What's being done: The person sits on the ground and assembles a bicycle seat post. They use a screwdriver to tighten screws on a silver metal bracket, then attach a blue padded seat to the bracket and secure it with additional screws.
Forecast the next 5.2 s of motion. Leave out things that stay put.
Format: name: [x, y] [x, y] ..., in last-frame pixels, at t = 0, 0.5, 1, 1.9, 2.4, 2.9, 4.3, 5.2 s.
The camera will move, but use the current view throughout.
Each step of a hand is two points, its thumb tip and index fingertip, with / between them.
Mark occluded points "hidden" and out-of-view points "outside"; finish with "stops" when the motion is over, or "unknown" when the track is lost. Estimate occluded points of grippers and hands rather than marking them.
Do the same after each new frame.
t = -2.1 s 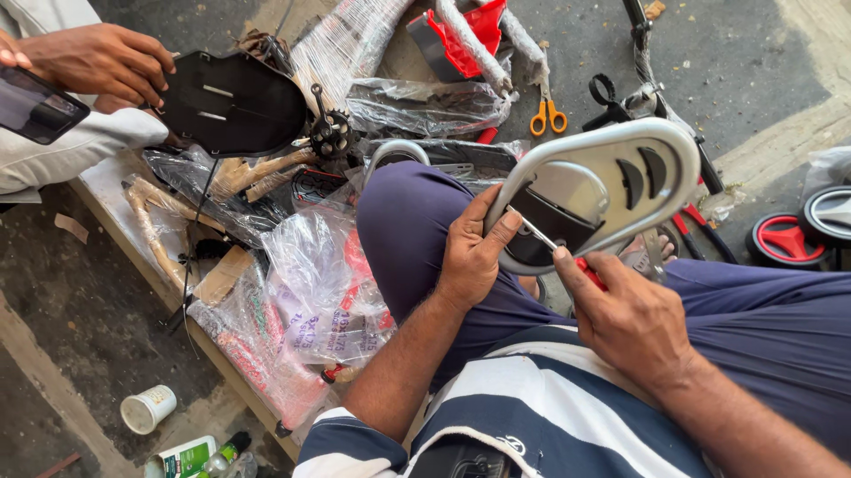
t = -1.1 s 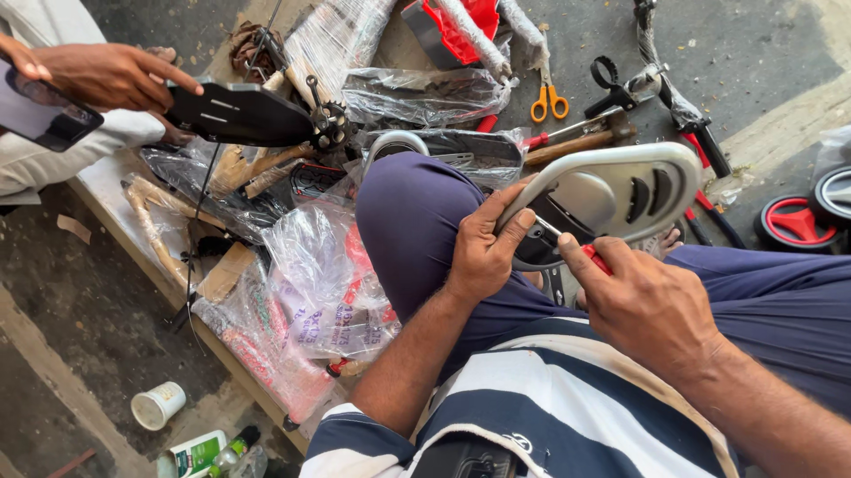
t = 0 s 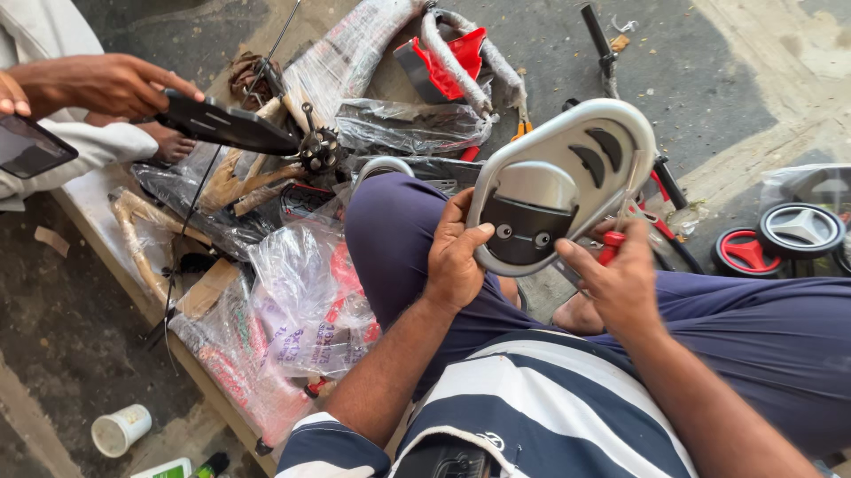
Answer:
silver oval side guard with black patch and brackets: [561, 186] [573, 168] [577, 168] [574, 178] [562, 170] [355, 69] [339, 170] [569, 187]
red-handled screwdriver: [616, 232] [625, 220] [648, 203] [669, 198] [659, 179] [649, 205] [527, 250] [551, 257]
left hand: [486, 227]/[484, 189] [500, 205]/[496, 180] [520, 215]/[504, 183] [499, 211]/[502, 185] [496, 211]/[501, 192] [326, 148]/[317, 117] [338, 222]/[336, 213] [566, 210]/[561, 171]
right hand: [566, 243]/[601, 228] [563, 228]/[608, 219] [601, 205]/[621, 210] [598, 200]/[635, 197] [597, 190]/[624, 190] [621, 190]/[629, 189] [533, 255]/[531, 242] [605, 193]/[601, 181]

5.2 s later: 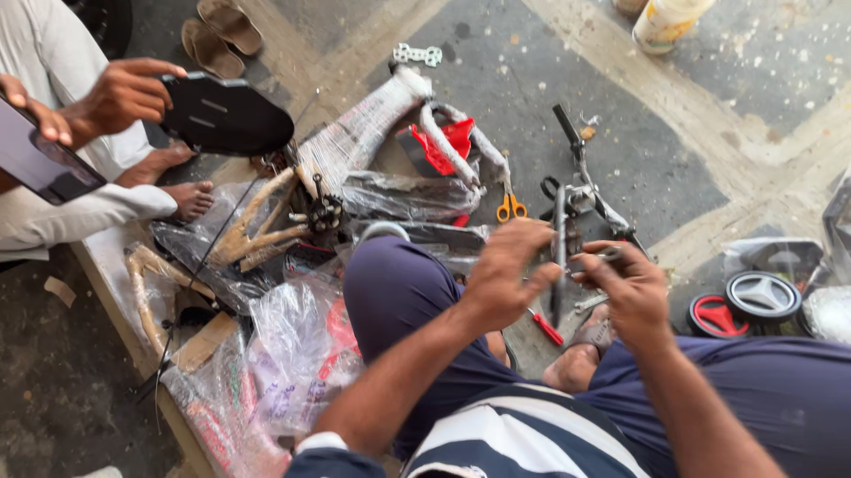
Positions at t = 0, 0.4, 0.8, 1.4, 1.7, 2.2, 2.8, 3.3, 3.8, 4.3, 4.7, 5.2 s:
silver oval side guard with black patch and brackets: [558, 252] [522, 315] [553, 240] [519, 303] [529, 292] [530, 294] [517, 293] [500, 310] [524, 261] [536, 255] [550, 261] [548, 303]
left hand: [554, 273]/[550, 237] [565, 265]/[573, 267] [568, 258]/[556, 263] [562, 267]/[550, 283] [564, 267]/[551, 279] [565, 269]/[552, 279] [561, 265]/[556, 271] [556, 298]/[558, 283] [551, 304]/[557, 289] [559, 305]/[565, 290] [579, 312]/[580, 291] [574, 277]/[568, 261]
right hand: [592, 260]/[589, 249] [585, 276]/[567, 259] [580, 271]/[570, 258] [570, 274]/[565, 260] [576, 266]/[570, 262] [584, 264]/[575, 260] [568, 274]/[572, 249] [561, 290]/[564, 279] [562, 288]/[571, 289] [605, 251]/[610, 247] [586, 257]/[582, 252] [558, 275]/[553, 276]

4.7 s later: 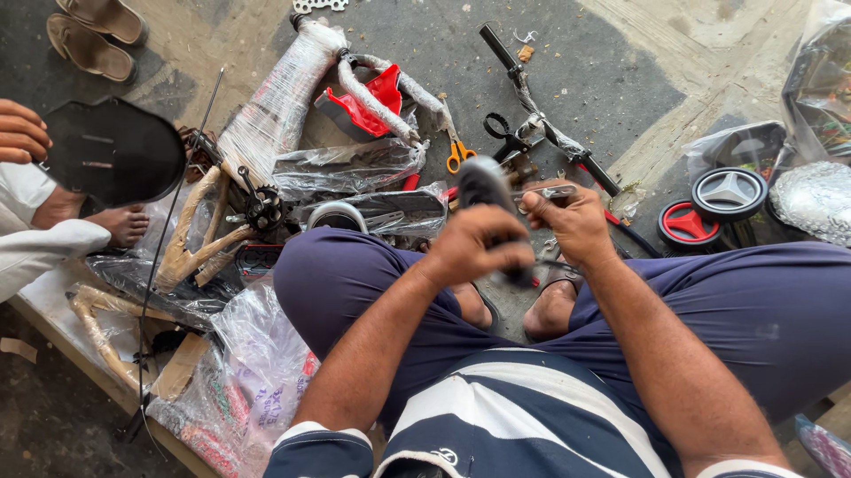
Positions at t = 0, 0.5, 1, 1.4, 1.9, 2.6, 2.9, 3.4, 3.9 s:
silver oval side guard with black patch and brackets: [492, 212] [499, 255] [492, 263] [486, 290] [484, 292] [491, 268] [494, 251] [486, 261] [481, 239]
left hand: [528, 259]/[525, 237] [517, 224]/[510, 208] [511, 226]/[500, 215] [509, 239]/[499, 232] [512, 244]/[506, 233] [509, 226]/[499, 217] [505, 218]/[496, 216] [497, 235]/[499, 216] [499, 224]/[500, 205]
right hand: [529, 198]/[526, 193] [505, 224]/[501, 225] [516, 234]/[495, 224] [516, 224]/[507, 228] [520, 218]/[506, 229] [530, 202]/[518, 218] [509, 234]/[517, 215] [503, 220]/[508, 211] [504, 219]/[509, 219]

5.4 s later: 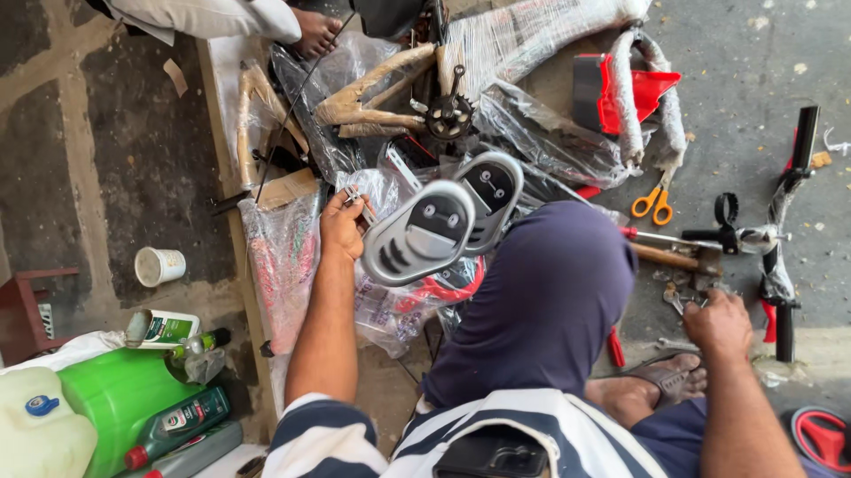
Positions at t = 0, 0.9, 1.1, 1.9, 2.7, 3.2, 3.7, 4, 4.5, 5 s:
silver oval side guard with black patch and brackets: [419, 234] [376, 249] stops
silver oval side guard with black patch and brackets: [488, 197] [470, 195] [415, 212] [429, 249] hidden hidden [445, 277] hidden hidden hidden
left hand: [360, 197]/[355, 184] [446, 195]/[442, 183] [388, 216]/[387, 203] [447, 209]/[430, 180] [493, 224]/[491, 183] [487, 220]/[486, 181] [483, 225]/[479, 185] [472, 223]/[471, 185] [466, 218]/[467, 180] [463, 216]/[467, 179]
right hand: [684, 292]/[706, 275] [673, 336]/[694, 317] [669, 336]/[683, 321] outside [637, 466]/[651, 457] outside outside outside outside outside

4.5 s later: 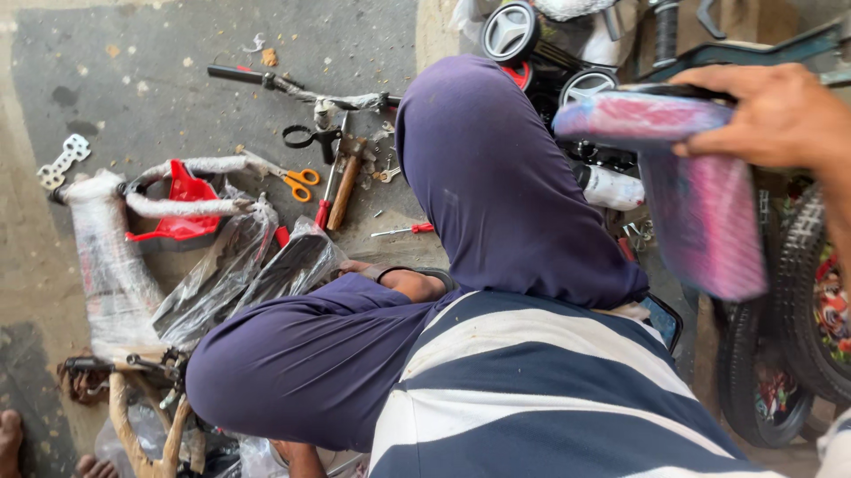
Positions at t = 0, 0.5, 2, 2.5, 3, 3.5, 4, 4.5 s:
blue padded seat on black frame: hidden hidden hidden [262, 123] [124, 432] [118, 411] [110, 402] [69, 446]
pink padded seat in plastic wrap: [685, 166] [607, 106] hidden hidden hidden hidden hidden hidden
left hand: [302, 388]/[267, 383] [294, 397]/[259, 390] outside outside outside outside outside outside
right hand: [685, 153]/[683, 81] [593, 140]/[620, 99] [544, 195]/[554, 165] [239, 159]/[233, 106] outside outside outside outside

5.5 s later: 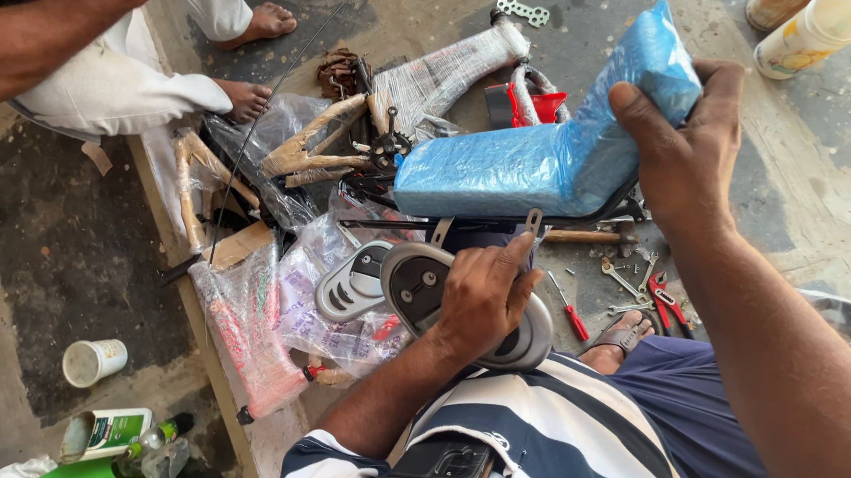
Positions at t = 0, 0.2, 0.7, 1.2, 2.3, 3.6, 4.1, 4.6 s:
silver oval side guard with black patch and brackets: [465, 305] [470, 304] [476, 298] [481, 290] [522, 214] [422, 330] [480, 308] [521, 322]
blue padded seat on black frame: [552, 162] [562, 162] [554, 158] [548, 160] outside [494, 190] [500, 195] [506, 195]
left hand: [540, 275]/[529, 233] [541, 270]/[535, 231] [544, 257]/[531, 216] [548, 232]/[521, 212] [572, 108]/outside [334, 252]/[388, 229] [374, 235]/[396, 234] [450, 272]/[459, 263]
right hand: [620, 86]/[678, 75] [630, 87]/[676, 62] [636, 103]/[680, 68] [616, 97]/[684, 88] [765, 121]/[770, 94] [568, 195]/[571, 159] [574, 195]/[566, 156] [572, 170]/[567, 139]

